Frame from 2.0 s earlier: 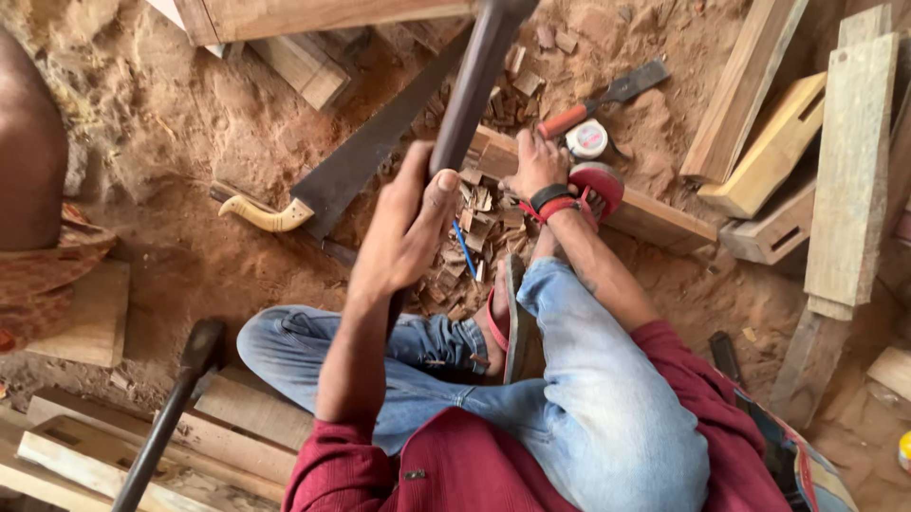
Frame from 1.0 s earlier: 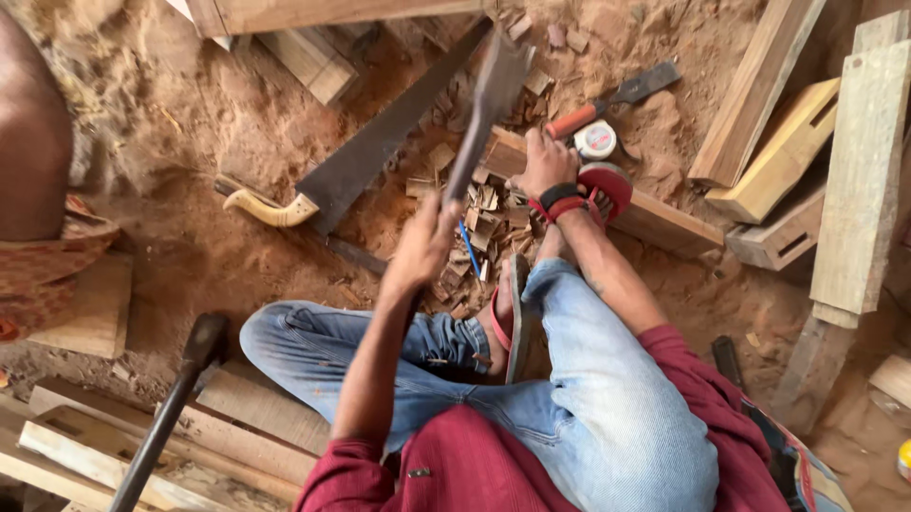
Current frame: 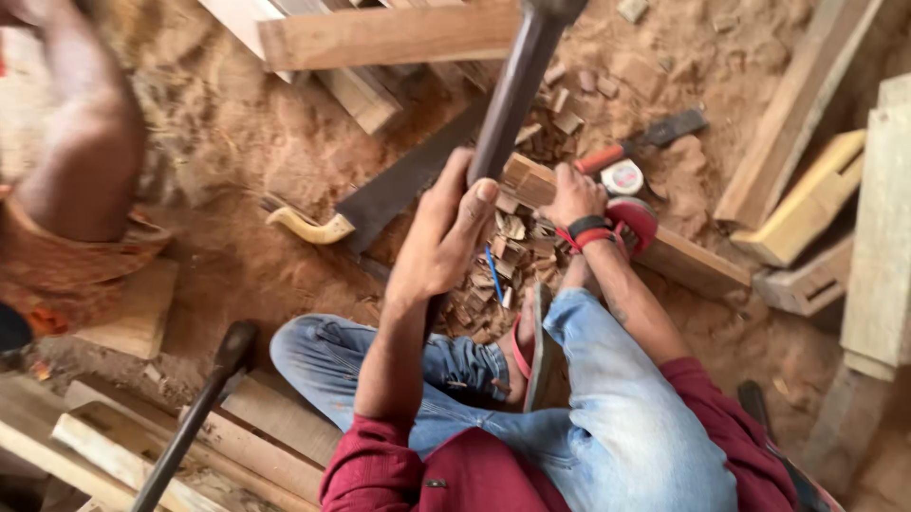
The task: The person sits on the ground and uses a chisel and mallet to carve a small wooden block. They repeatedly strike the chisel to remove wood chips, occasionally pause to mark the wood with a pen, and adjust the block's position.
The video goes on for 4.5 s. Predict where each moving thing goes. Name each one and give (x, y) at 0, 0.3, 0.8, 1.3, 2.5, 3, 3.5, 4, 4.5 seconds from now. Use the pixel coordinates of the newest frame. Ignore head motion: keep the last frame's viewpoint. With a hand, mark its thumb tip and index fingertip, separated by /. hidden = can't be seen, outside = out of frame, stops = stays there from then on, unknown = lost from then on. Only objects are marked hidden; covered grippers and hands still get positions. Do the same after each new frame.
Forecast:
long-handled metal adze: (492, 145) (493, 223) (495, 196) (495, 189) (492, 207) (487, 215) (489, 189) (516, 172) (509, 196)
wooden beam with carved end: (663, 250) (662, 252) (662, 253) (665, 250) (676, 235) (680, 247) (671, 250) stops
left hand: (479, 194)/(485, 195) (492, 235)/(493, 244) (489, 230)/(489, 234) (489, 221)/(485, 229) (485, 233)/(483, 235) (481, 242)/(480, 252) (482, 229)/(486, 230) (509, 211)/(508, 212) (511, 215)/(506, 210)
right hand: (536, 212)/(561, 176) (537, 214)/(562, 181) (537, 216)/(561, 183) (539, 210)/(563, 174) (575, 185)/(558, 135) (562, 190)/(572, 169) (544, 208)/(571, 172) (547, 208)/(577, 158) (551, 206)/(576, 155)

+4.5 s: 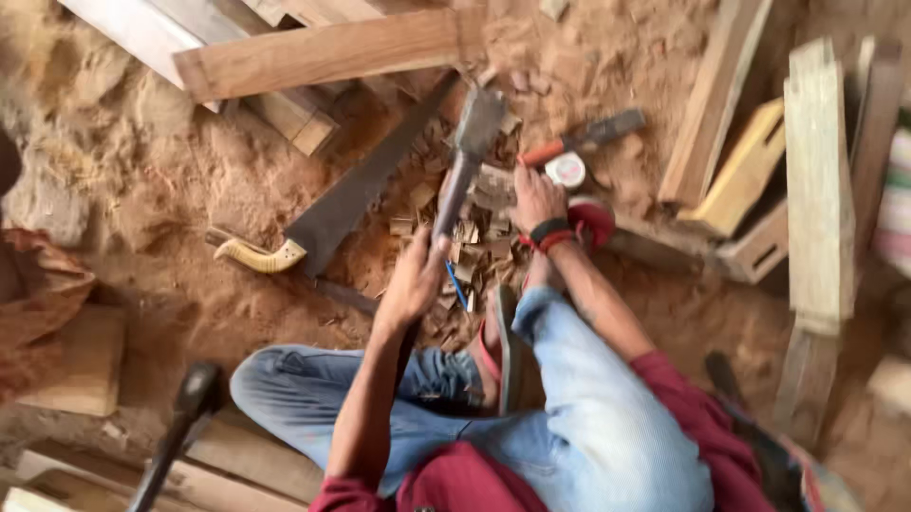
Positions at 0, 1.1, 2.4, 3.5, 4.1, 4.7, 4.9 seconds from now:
long-handled metal adze: (451, 202) (457, 210) (456, 210) (457, 195) (452, 191) (458, 164) (452, 222)
left hand: (455, 221)/(452, 216) (452, 237)/(452, 246) (458, 225)/(456, 230) (456, 227)/(456, 228) (445, 229)/(447, 230) (444, 222)/(445, 216) (450, 240)/(451, 245)
right hand: (505, 206)/(523, 153) (510, 215)/(523, 179) (501, 217)/(519, 164) (509, 216)/(522, 165) (506, 217)/(523, 165) (507, 217)/(522, 175) (510, 211)/(522, 164)

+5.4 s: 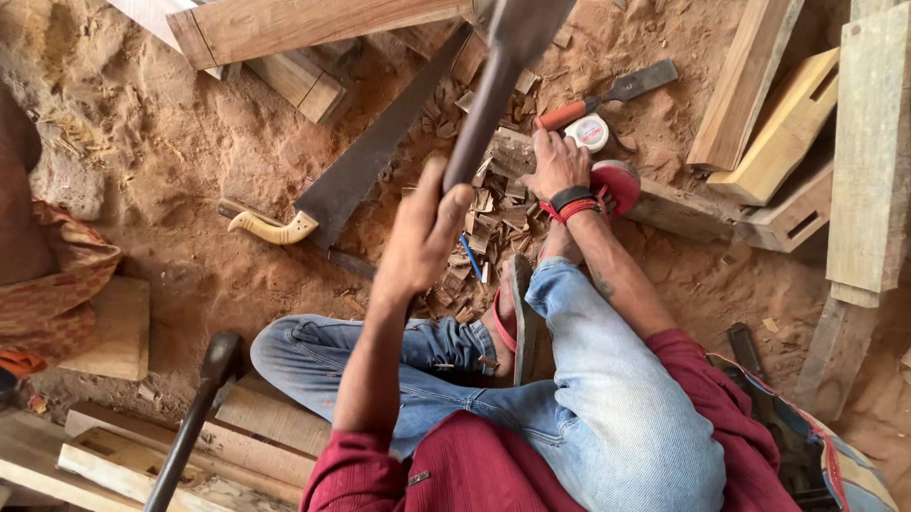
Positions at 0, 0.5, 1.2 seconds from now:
left hand: (459, 196)/(460, 197) (454, 187)/(455, 186) (458, 181)/(461, 174)
right hand: (519, 182)/(540, 121) (523, 183)/(540, 127) (526, 181)/(543, 144)

